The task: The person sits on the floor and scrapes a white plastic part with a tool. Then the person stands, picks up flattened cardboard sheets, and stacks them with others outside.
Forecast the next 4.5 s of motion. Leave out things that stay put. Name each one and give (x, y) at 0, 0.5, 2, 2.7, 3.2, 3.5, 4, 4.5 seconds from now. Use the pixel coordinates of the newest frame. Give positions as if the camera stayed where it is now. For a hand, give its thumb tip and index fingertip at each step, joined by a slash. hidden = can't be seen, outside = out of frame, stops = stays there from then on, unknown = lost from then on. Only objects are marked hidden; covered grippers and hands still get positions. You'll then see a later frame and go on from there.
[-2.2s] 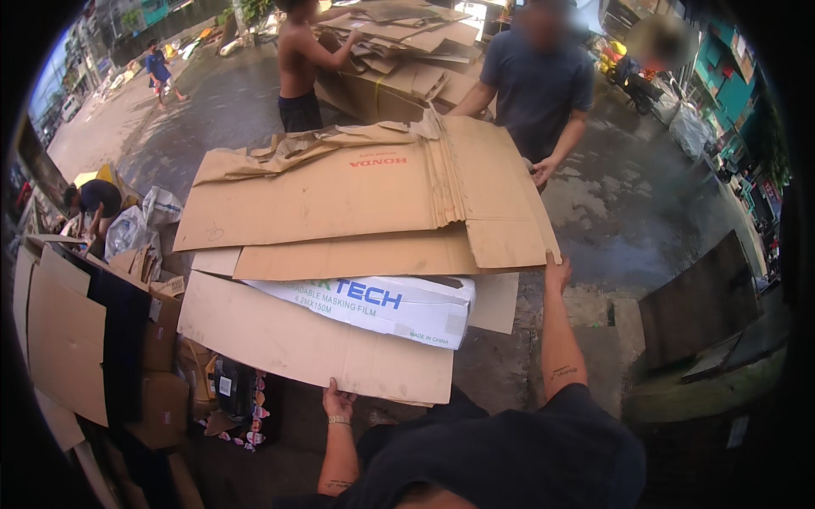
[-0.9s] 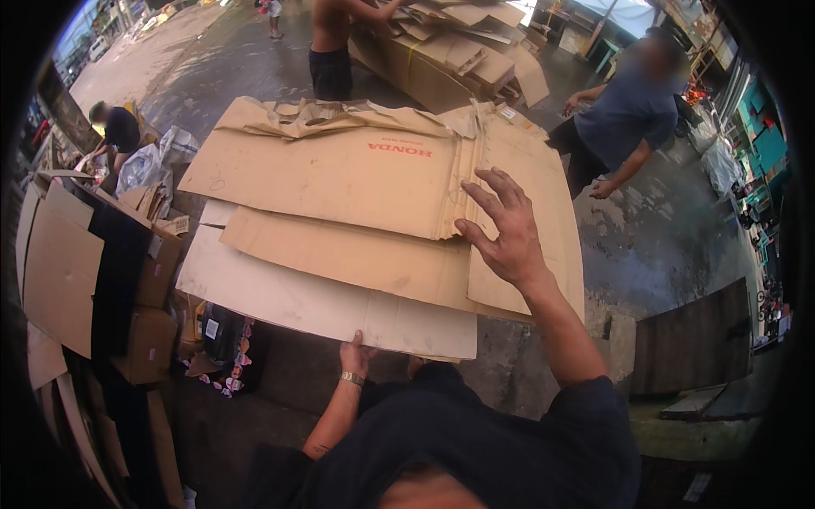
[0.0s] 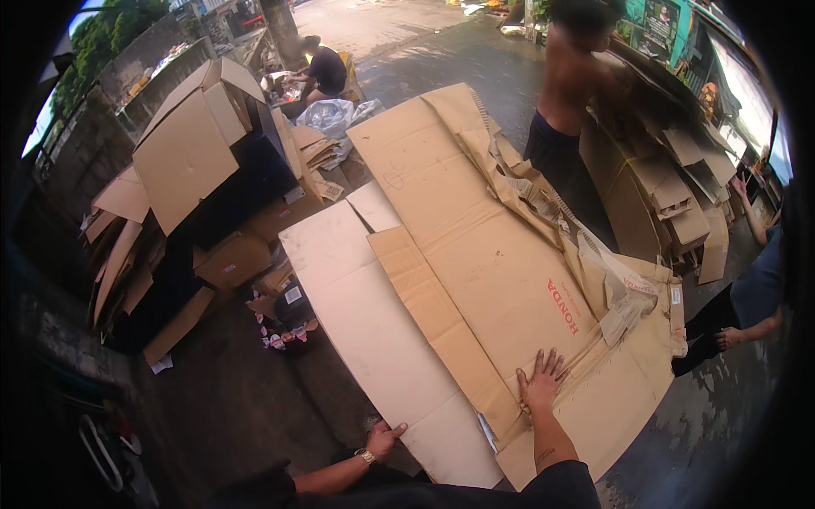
large tan Honda cardboard sheet: (516, 274) (526, 292) (595, 403) (596, 433) stops
pinkish cardboard sheet with red handling symbols: hidden hidden (389, 370) (371, 390) (417, 371) (443, 378) (469, 392) (412, 363)
stained cardboard piece with green label: hidden hidden (497, 262) (498, 251) (529, 277) (527, 272) (543, 290) (520, 310)
left hand: (405, 424)/(406, 419) (419, 396)/(421, 394) (379, 388)/(386, 393) (325, 379)/(335, 369) (363, 362)/(371, 354) (353, 353)/(366, 348) (360, 361)/(367, 350) (363, 362)/(370, 352)
right hand: (520, 370)/(543, 349) (543, 357)/(560, 342) (574, 483)/(573, 477) (511, 399)/(517, 400) (524, 433)/(521, 438) (499, 473)/(497, 469) (528, 437)/(525, 432) (514, 458)/(511, 451)

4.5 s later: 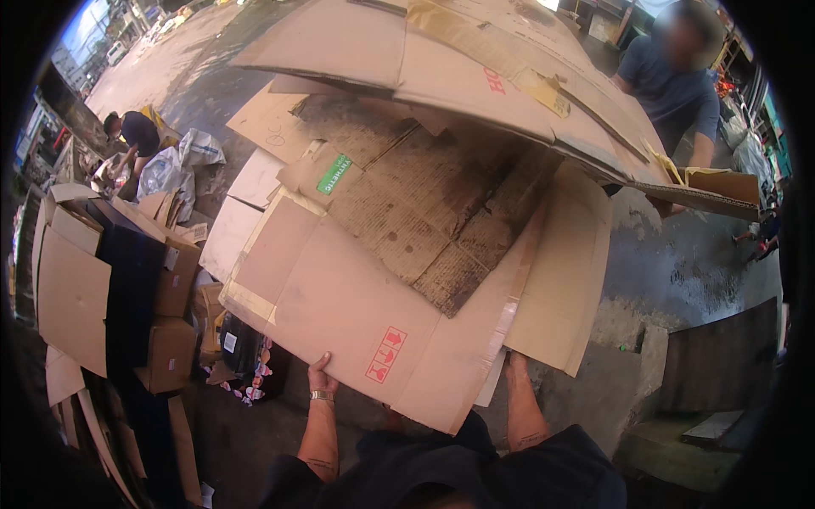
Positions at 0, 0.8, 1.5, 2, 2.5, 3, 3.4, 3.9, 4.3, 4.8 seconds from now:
pinkish cardboard sheet with red handling symbols: (363, 312) (275, 349) stops
stained cardboard piece with green label: (420, 204) (468, 278) (513, 355) stops
flattened Nippon Paint cardboard bunch with yellow tape: hidden (446, 211) (369, 171) (406, 175) (423, 240) (450, 238) (454, 247) (426, 222) (423, 216) (420, 202)
left hand: (332, 352)/(330, 340) (345, 365)/(354, 367) (271, 243)/(287, 243) (412, 253)/(410, 258) (442, 332)/(437, 336) (377, 311)/(381, 322) (393, 310)/(397, 320) (370, 249)/(389, 256) (310, 265)/(318, 265) (307, 246)/(304, 240)
right hand: (521, 330)/(514, 328) (631, 373)/(620, 347) (594, 316)/(593, 316) (576, 306)/(595, 289) (628, 241)/(646, 183) (643, 358)/(655, 345) (652, 312)/(673, 299) (522, 415)/(514, 409) (502, 367)/(516, 355) (478, 329)/(483, 324)

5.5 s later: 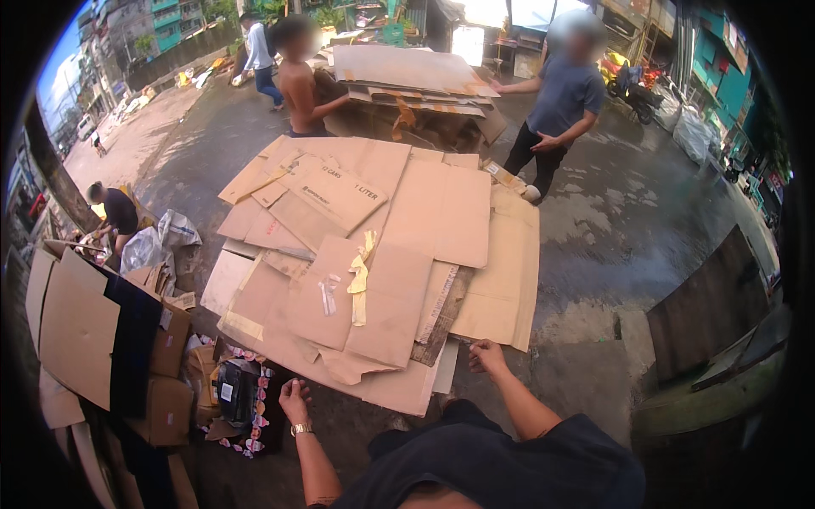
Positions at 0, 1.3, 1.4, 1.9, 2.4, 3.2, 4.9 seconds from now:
whitish cardboard sheets with orange tape: (414, 74) (414, 74) (414, 74) (414, 74) (414, 74) (414, 74) (361, 234)
left hand: (295, 382)/(297, 381) (378, 405)/(386, 407) (383, 419)/(389, 424) (382, 464)/(385, 470) (373, 460)/(374, 463) (324, 341)/(339, 338) (339, 357)/(333, 357)
right hand: (470, 348)/(470, 348) (492, 320)/(490, 320) (488, 320)/(486, 320) (470, 351)/(468, 348) (465, 385)/(463, 379) (516, 352)/(515, 348) (474, 299)/(479, 288)

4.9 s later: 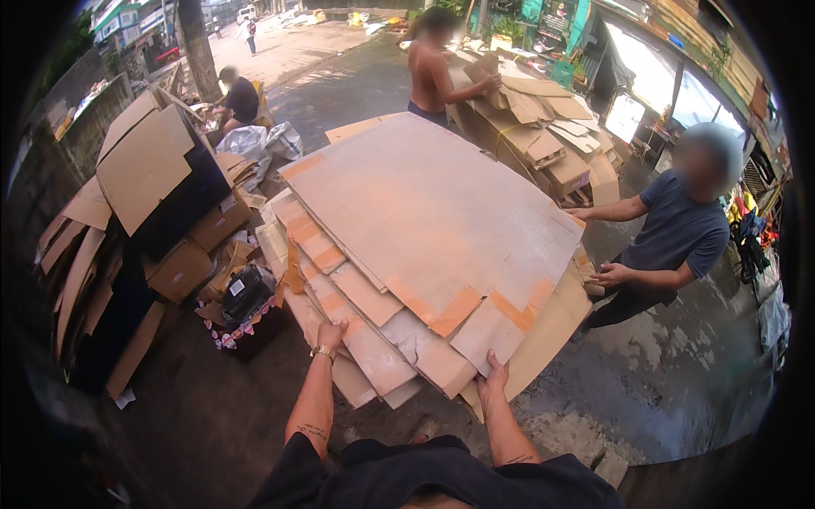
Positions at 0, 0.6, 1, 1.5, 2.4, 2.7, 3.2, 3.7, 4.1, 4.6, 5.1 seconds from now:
whitish cardboard sheets with orange tape: (427, 229) (436, 233) (439, 227) (442, 221) (503, 189) stops
left hand: (345, 320)/(341, 317) (420, 385)/(431, 384) (359, 353)/(355, 344) (382, 358)/(370, 347) (342, 383)/(345, 387) (355, 395)/(353, 397) (333, 418)/(331, 421) (337, 412)/(337, 419) (341, 415)/(339, 419) (372, 306)/(377, 312) (416, 187)/(418, 204)
right hand: (491, 352)/(504, 345) (526, 338)/(536, 334) (512, 342)/(514, 338) (505, 333)/(507, 334) (483, 415)/(483, 415) (474, 405)/(473, 404) (472, 397)/(470, 396) (473, 409)/(472, 408) (476, 411)/(475, 410) (524, 406)/(523, 405) (496, 458)/(493, 458)

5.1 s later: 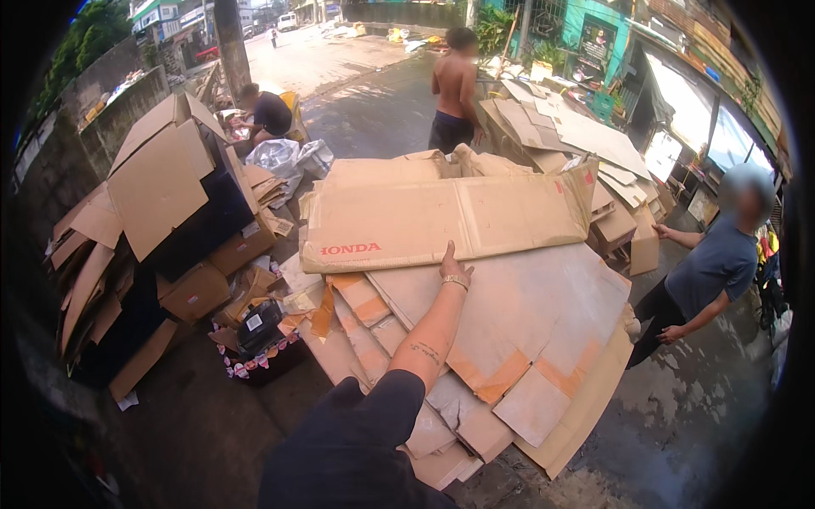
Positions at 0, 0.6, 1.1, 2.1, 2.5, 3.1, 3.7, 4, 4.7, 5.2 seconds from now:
long crumpled Honda cardboard box: (446, 216) (472, 227) (503, 333) (516, 331) (514, 316) (485, 305) stops
left hand: (451, 241)/(450, 257) (433, 249)/(431, 245) (390, 311)/(375, 303) (547, 356)/(536, 359) (561, 364)/(555, 349) (586, 320)/(578, 309) (664, 311)/(657, 310) (653, 312)/(646, 313) (628, 280)/(624, 285) (642, 324)/(640, 328)
right hand: outside outside (622, 399)/(650, 385) (612, 425)/(625, 410) (625, 423)/(633, 394) (682, 350)/(681, 349) (681, 311)/(678, 310) (675, 282)/(672, 281) (661, 270)/(659, 272) (660, 259)/(659, 262)

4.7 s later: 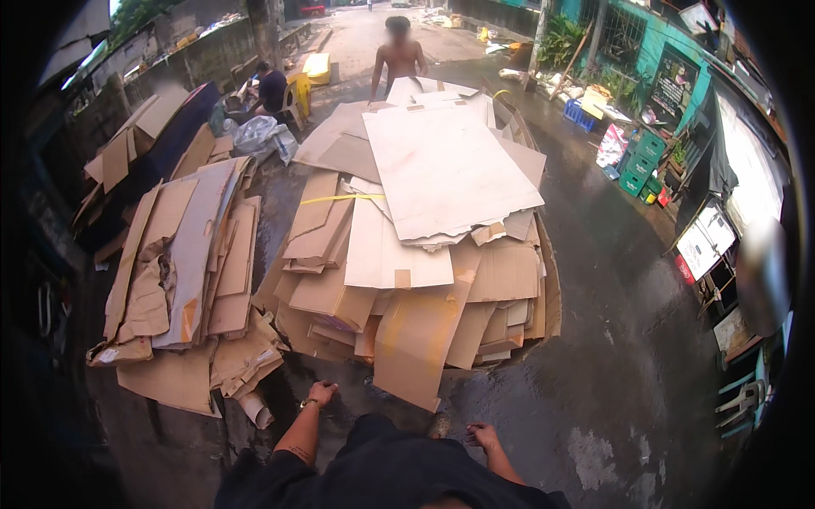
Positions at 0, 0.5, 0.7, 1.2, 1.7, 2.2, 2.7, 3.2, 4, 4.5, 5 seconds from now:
left hand: (337, 386)/(335, 388) (339, 452)/(341, 454) (349, 433)/(348, 434) (345, 429)/(343, 429) (300, 369)/(294, 366) (278, 300)/(264, 293) (278, 290)/(264, 279) (273, 307)/(267, 307) (274, 313)/(271, 309) (275, 310)/(260, 308) (288, 313)/(285, 315)
right hand: (472, 427)/(470, 426) (521, 408)/(517, 410) (497, 392)/(495, 394) (489, 419)/(488, 422) (567, 322)/(568, 323) (549, 322)/(559, 325) (557, 328)/(572, 332) (560, 328)/(575, 335) (554, 337)/(562, 340) (549, 316)/(569, 309) (546, 308)/(550, 306)

